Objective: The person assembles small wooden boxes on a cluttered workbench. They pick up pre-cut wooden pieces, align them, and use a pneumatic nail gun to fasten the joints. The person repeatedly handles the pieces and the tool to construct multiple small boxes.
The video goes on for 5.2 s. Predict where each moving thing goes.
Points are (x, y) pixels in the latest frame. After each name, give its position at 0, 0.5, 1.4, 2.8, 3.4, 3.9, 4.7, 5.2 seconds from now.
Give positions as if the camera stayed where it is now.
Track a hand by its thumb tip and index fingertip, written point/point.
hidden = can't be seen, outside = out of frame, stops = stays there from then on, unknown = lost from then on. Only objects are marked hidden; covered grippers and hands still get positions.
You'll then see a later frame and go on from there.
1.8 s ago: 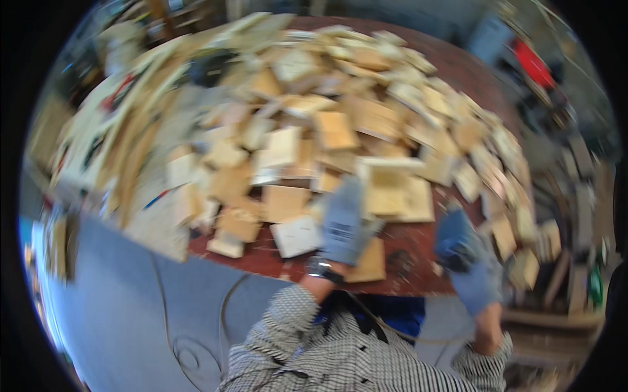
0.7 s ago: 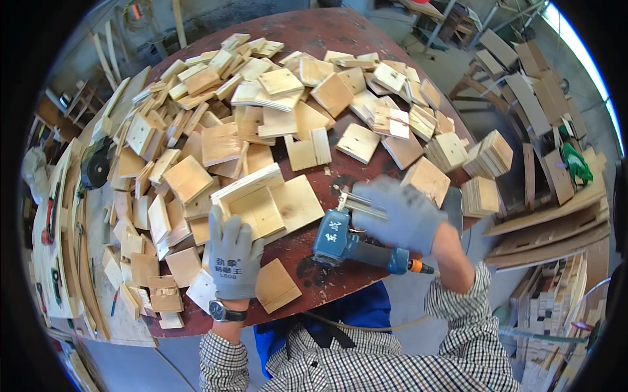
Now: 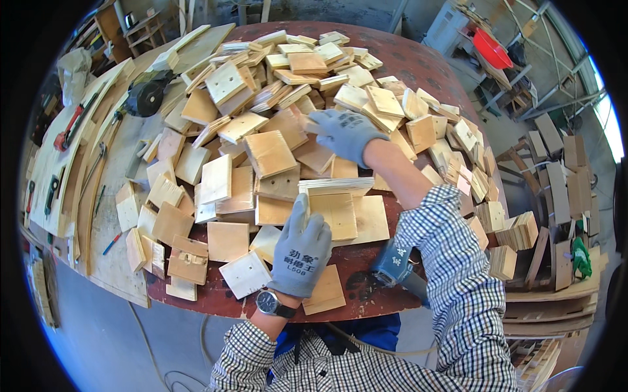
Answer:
pale plywood square with dark holes: hidden hidden (233, 73) (327, 213) (323, 212) (356, 124) (349, 133) (349, 133)
plain pale plywood square: (422, 133) (422, 133) (422, 133) (422, 133) (422, 133) (422, 133) (422, 133) (424, 168)
left hand: (324, 240)/(322, 230) (328, 234)/(326, 227) (338, 232)/(334, 230) (315, 248)/(308, 212) (310, 244)/(306, 210) (304, 241)/(302, 210) (304, 242)/(306, 211) (314, 242)/(303, 202)
right hand: (320, 140)/(312, 120) (325, 141)/(326, 116) (238, 64)/(246, 67) (354, 246)/(371, 208) (341, 238)/(337, 212) (367, 143)/(368, 133) (434, 155)/(442, 146) (432, 187)/(417, 149)

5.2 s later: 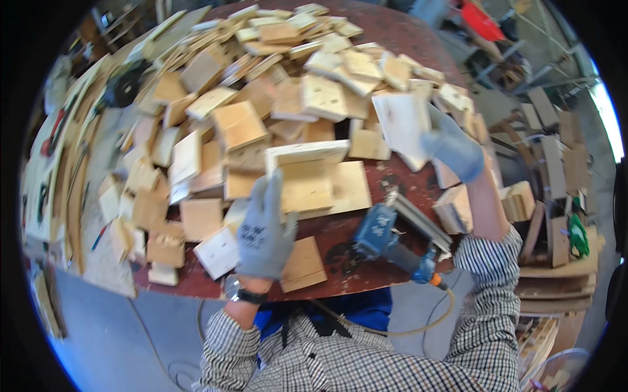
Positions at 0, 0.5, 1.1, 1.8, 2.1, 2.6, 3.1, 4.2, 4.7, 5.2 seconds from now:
plain pale plywood square: (402, 127) (307, 184) (299, 182) (349, 138) (357, 54) (282, 63) stops
yellowish plywood square: hidden hidden hidden hidden hidden hidden (161, 156) (260, 204) (303, 184) (299, 179)
left hand: (291, 215)/(274, 173) (294, 217)/(259, 172) (291, 211)/(272, 170) (275, 231)/(247, 192) (154, 208)/(128, 197) (153, 191)/(144, 173) (173, 150)/(165, 142) (226, 215)/(229, 174) (300, 223)/(283, 181) (286, 211)/(277, 185)
right hand: (413, 148)/(396, 109) (328, 207)/(335, 162) (334, 211)/(331, 164) (378, 154)/(378, 142) (363, 68)/(367, 64) (324, 106)/(313, 75) (366, 208)/(355, 164) (288, 241)/(280, 164) (320, 212)/(326, 163) (323, 212)/(334, 196)

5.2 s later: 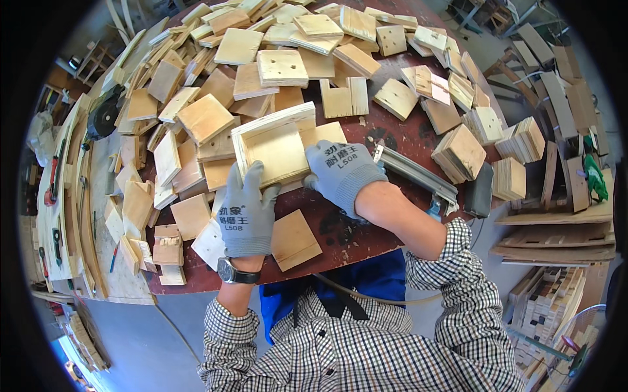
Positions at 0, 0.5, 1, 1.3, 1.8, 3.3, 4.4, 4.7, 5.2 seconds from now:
blue pneumatic nail gun: (407, 191) (407, 191) (407, 191) (407, 191) (407, 191) (388, 201) (390, 185) stops
left hand: (272, 189)/(256, 165) (268, 191)/(256, 164) (268, 194)/(259, 167) (277, 193)/(266, 167) (278, 189)/(275, 162) (274, 189)/(267, 165) (273, 196)/(262, 166) (275, 196)/(263, 165) (278, 192)/(267, 164)
right hand: (309, 182)/(320, 164) (305, 178)/(310, 166) (308, 177)/(313, 169) (321, 175)/(324, 168) (317, 174)/(324, 166) (379, 222)/(392, 177) (307, 177)/(295, 135) (306, 181)/(294, 135) (316, 176)/(312, 126)

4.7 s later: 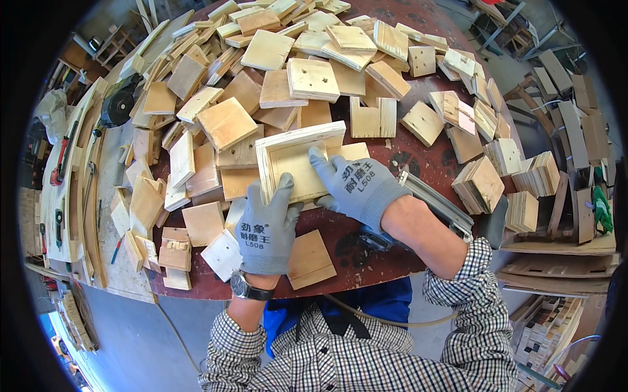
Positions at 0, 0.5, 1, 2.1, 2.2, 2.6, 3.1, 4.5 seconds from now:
blue pneumatic nail gun: (414, 214) (414, 214) (411, 221) (375, 129) (374, 131) (360, 127) (359, 127) (309, 179)
left hand: (295, 210)/(286, 178) (299, 207)/(291, 177) (300, 206)/(291, 174) (306, 199)/(300, 173) (306, 201)/(300, 174) (305, 201)/(298, 173) (305, 203)/(299, 174) (307, 203)/(276, 170)
right hand: (329, 199)/(321, 149) (342, 198)/(344, 144) (400, 247)/(421, 208) (368, 155)/(376, 144) (366, 157)/(373, 143) (361, 154)/(373, 135) (364, 150)/(376, 138) (322, 208)/(335, 192)

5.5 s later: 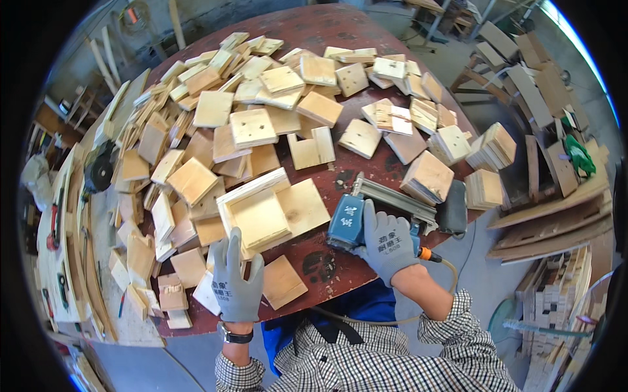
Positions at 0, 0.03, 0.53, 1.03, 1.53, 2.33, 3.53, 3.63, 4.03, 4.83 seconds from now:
blue pneumatic nail gun: (371, 223) (373, 219) (340, 234) (340, 234) (340, 234) (375, 216) stops
white plywood square with small holes: (206, 292) (206, 292) (216, 288) (194, 293) (243, 277) (203, 284) stops
brown plywood square with a seam: (283, 282) (283, 282) (283, 282) (283, 279) (297, 258) (287, 266) stops
plywood piece with pink patch: (394, 119) (394, 119) (394, 119) (394, 119) (394, 119) (394, 119) (394, 119) (356, 135) (353, 150) (353, 150)
left hand: (252, 258)/(237, 235) (251, 263)/(235, 241) (243, 288)/(207, 266) (220, 293)/(180, 279) (269, 284)/(239, 256) (280, 291)/(253, 263) (296, 291)/(269, 260) (296, 289)/(269, 259) (292, 295)/(265, 264) (297, 295)/(270, 266)
right hand: (356, 250)/(371, 202) (357, 245)/(373, 199) (325, 216)/(331, 175) (292, 294)/(279, 258) (307, 283)/(290, 263) (352, 235)/(360, 200) (358, 75)/(370, 84) (326, 73)/(341, 78) (415, 51)/(425, 55) (361, 91)/(369, 76)

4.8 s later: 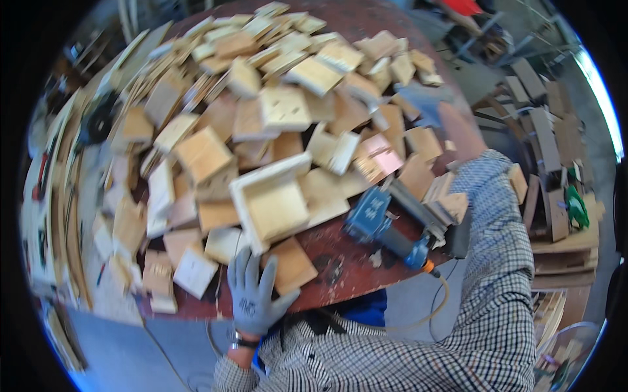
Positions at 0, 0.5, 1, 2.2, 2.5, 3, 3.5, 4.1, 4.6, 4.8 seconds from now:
brown plywood square with a seam: (290, 266) (286, 278) (299, 271) (272, 193) (271, 194) (274, 193) stops
left hand: (293, 293)/(271, 260) (293, 307)/(247, 279) (299, 309)/(260, 277) (271, 232)/(261, 202) (271, 232)/(263, 202) (271, 232)/(283, 204) (273, 233)/(285, 203) (278, 229)/(278, 205) (275, 227)/(273, 205) (276, 226)/(272, 203)
right hand: (396, 95)/(406, 81) (307, 304)/(297, 249) (310, 277)/(321, 240) (304, 220)/(311, 196) (307, 218)/(310, 196) (307, 221)/(300, 186) (314, 215)/(300, 185) (305, 221)/(301, 190) (306, 224)/(303, 195) (348, 211)/(352, 183)

